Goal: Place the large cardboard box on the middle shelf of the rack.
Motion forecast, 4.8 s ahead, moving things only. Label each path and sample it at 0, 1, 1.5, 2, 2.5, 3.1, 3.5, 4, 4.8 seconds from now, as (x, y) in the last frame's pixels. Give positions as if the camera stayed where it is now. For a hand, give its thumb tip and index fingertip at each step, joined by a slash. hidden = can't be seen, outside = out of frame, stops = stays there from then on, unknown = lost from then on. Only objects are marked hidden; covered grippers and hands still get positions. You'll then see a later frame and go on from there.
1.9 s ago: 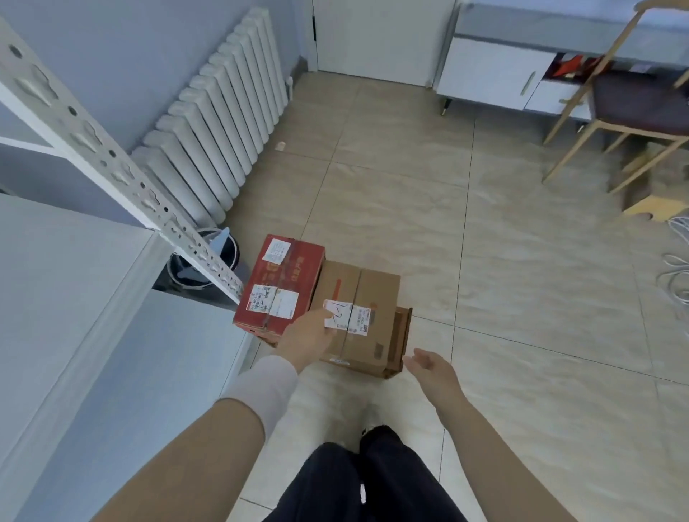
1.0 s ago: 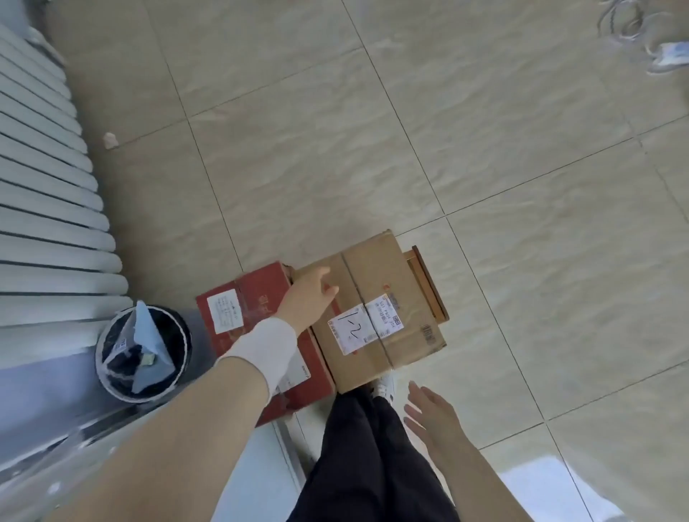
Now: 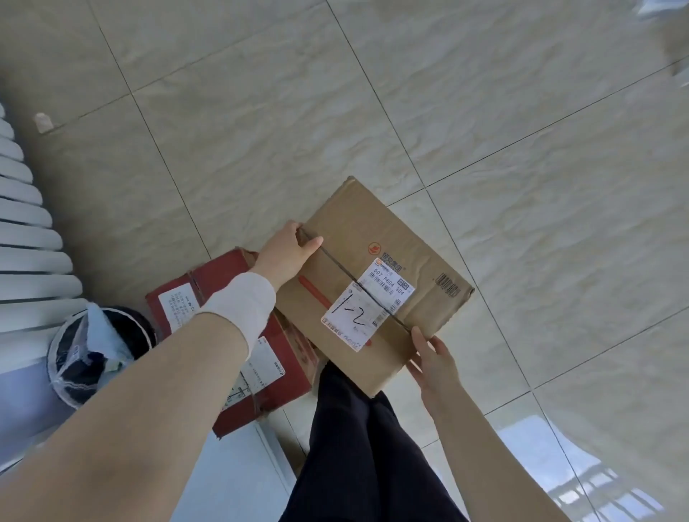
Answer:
large brown cardboard box with red stripe: (371, 286) (443, 409) outside outside hidden hidden hidden hidden hidden
left hand: (321, 235)/(303, 225) (339, 478)/(315, 469) outside outside unknown
right hand: (412, 328)/(413, 329) (512, 300)/(499, 281) outside/(459, 510) outside unknown

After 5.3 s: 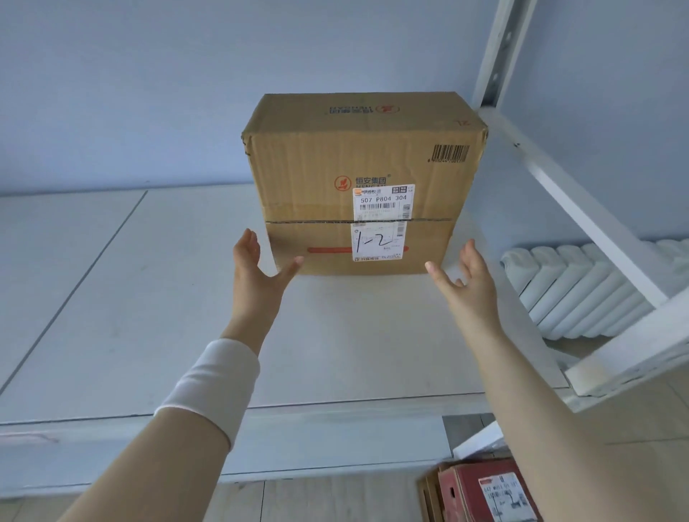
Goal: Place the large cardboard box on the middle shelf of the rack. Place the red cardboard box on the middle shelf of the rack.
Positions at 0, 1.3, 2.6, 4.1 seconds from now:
red cardboard box: (490, 493) (490, 493) (518, 511) outside
left hand: (301, 259)/(250, 230) outside outside unknown
right hand: (426, 264)/(467, 238) outside outside outside

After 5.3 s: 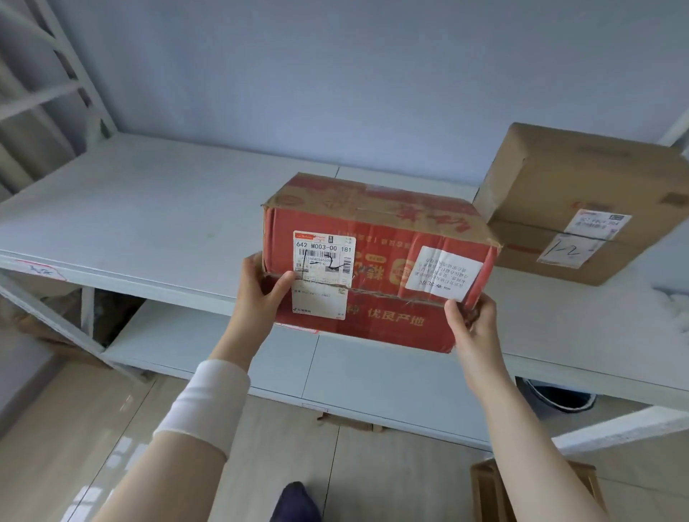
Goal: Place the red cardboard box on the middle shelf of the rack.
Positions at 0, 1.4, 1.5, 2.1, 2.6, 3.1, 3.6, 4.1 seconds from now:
red cardboard box: (377, 264) (367, 195) (367, 195) (368, 193) (368, 193) (368, 193) (368, 193) (370, 186)
left hand: (289, 272)/(276, 258) (319, 226)/(301, 204) (319, 226)/(300, 203) (282, 323)/(271, 298) (250, 457)/(251, 433) (294, 369)/(296, 348) (299, 241)/(285, 206) (319, 212)/(299, 187)
right hand: (445, 299)/(456, 291) (409, 245)/(426, 230) (410, 245)/(426, 229) (392, 344)/(411, 318) (336, 503)/(346, 479) (373, 399)/(379, 380) (411, 266)/(444, 241) (409, 237)/(428, 225)

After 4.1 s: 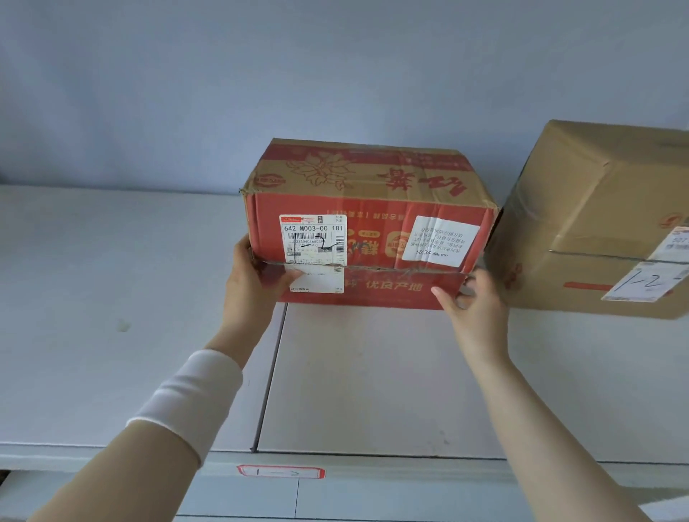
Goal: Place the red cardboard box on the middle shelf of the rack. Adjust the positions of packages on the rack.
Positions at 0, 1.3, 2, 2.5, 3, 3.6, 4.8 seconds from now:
large brown cardboard box with red stripe: (598, 221) (598, 221) (621, 213) (629, 222) stops
red cardboard box: (368, 224) (338, 219) stops
left hand: (296, 270)/(261, 236) (583, 318)/(504, 266) (542, 274)/(502, 245) (551, 278)/(494, 247) outside unknown
right hand: (431, 289)/(454, 268) outside (643, 282)/(655, 261) (650, 289)/(675, 265) outside unknown

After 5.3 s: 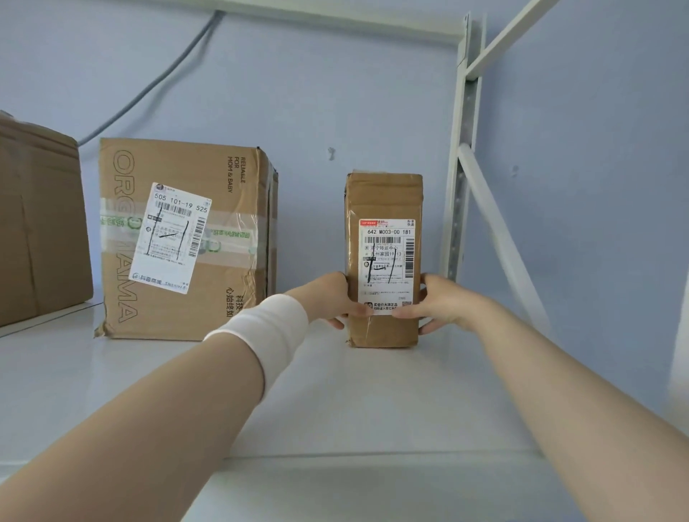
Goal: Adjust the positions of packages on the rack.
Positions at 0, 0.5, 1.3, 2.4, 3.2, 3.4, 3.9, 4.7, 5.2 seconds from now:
cardboard box with green-printed tape: (187, 240) (187, 240) (187, 240) (204, 240) (120, 238) stops
tall narrow cardboard box: (41, 221) (41, 221) (41, 221) (41, 221) (41, 221) (41, 221) (41, 221) outside outside
left hand: (372, 313)/(359, 290) (371, 307)/(358, 286) (242, 228)/(235, 191) (154, 297)/(144, 275) outside/(1, 194) outside outside outside outside
right hand: (393, 316)/(398, 290) (389, 312)/(399, 286) (296, 205)/(357, 166) (228, 308)/(248, 294) (105, 225)/(177, 206) outside/(75, 148) outside/(18, 229) outside/(24, 270) outside/(32, 266)

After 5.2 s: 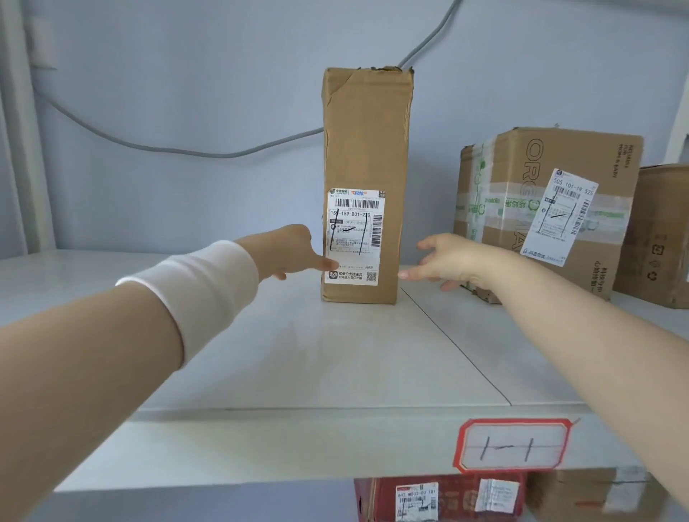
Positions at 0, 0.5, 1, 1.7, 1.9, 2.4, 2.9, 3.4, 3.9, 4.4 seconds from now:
left hand: (341, 263)/(308, 246) (364, 308)/(325, 272) outside/(149, 515) unknown
right hand: (395, 276)/(417, 243) (437, 325)/(431, 279) outside/(308, 461) unknown

